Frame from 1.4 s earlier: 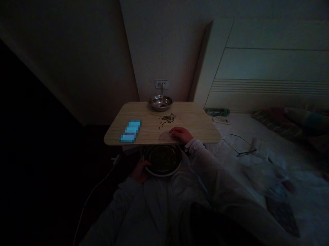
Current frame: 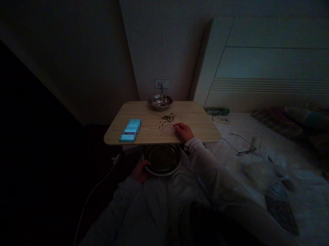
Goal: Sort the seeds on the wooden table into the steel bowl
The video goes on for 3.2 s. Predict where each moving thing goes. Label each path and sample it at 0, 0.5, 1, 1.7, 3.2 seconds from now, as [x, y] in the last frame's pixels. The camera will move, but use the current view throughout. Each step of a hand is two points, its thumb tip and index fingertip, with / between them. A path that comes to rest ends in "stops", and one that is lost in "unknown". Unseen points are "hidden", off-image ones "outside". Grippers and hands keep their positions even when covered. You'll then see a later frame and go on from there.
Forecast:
clear plastic scraper: [169, 130] [167, 132] [167, 133] [167, 134] [175, 126]
right hand: [175, 129]/[172, 127] [173, 131]/[169, 129] [173, 131]/[169, 130] [173, 132]/[169, 131] [179, 126]/[180, 127]

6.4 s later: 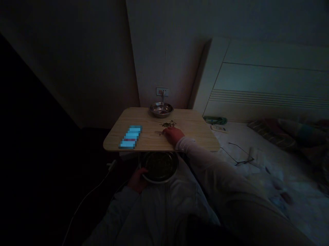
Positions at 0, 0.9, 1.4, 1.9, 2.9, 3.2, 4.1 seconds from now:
steel bowl of green seeds: [159, 167] [160, 166] [160, 166] [160, 166] [161, 169] [162, 169] [167, 169]
clear plastic scraper: [161, 132] [163, 140] [164, 143] [176, 136] [175, 142] [175, 143] [176, 146]
small bunch of green seeds: [161, 134] [163, 142] stops
left hand: [149, 171]/[150, 164] [149, 172]/[150, 165] [149, 171]/[150, 165] [150, 172]/[152, 163] [151, 172]/[153, 165] [151, 172]/[153, 164] [156, 170]/[158, 162]
right hand: [165, 134]/[162, 133] [169, 144]/[165, 142] [171, 147]/[166, 145] [180, 135]/[177, 133] [181, 141]/[177, 141] [181, 142]/[177, 141] [180, 142]/[179, 144]

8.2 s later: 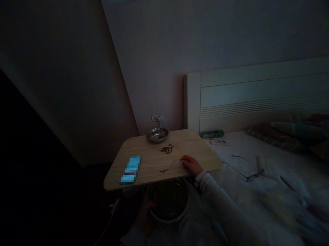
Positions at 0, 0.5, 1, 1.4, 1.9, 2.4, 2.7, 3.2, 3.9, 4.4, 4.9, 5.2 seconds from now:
clear plastic scraper: [177, 165] [177, 165] [177, 166] [176, 165] [169, 163] [169, 165] [169, 165] [170, 166] [170, 169] stops
right hand: [183, 164]/[181, 163] [183, 164]/[180, 163] [183, 164]/[180, 163] [182, 165]/[179, 163] [175, 163]/[171, 160] [175, 164]/[170, 161] [175, 164]/[170, 161] [174, 164]/[170, 162] [174, 166]/[170, 164] [175, 167]/[170, 166] stops

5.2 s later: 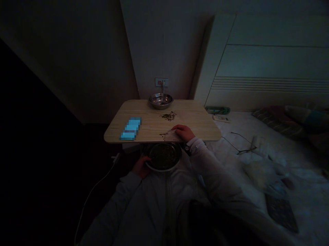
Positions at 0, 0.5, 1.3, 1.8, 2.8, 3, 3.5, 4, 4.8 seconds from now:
clear plastic scraper: [170, 133] [170, 132] [168, 133] [168, 134] [166, 133] [165, 134] [165, 137] [166, 130] [165, 128]
right hand: [175, 132]/[170, 131] [175, 131]/[171, 129] [174, 132]/[169, 130] [173, 132]/[169, 130] [171, 133]/[166, 131] [169, 133]/[165, 131] [170, 134]/[165, 132] [172, 129]/[168, 126] [170, 127]/[165, 124]

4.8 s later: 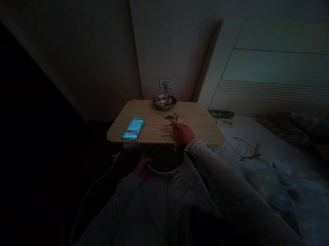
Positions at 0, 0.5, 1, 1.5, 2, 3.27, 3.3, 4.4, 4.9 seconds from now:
clear plastic scraper: [168, 129] [165, 135] [170, 132] [167, 141] [167, 136] [168, 133] [168, 133] [169, 135] [169, 136]
right hand: [173, 129]/[168, 125] [173, 135]/[166, 133] [178, 135]/[172, 132] [173, 146]/[167, 141] [172, 140]/[168, 136] [174, 134]/[171, 132] stops

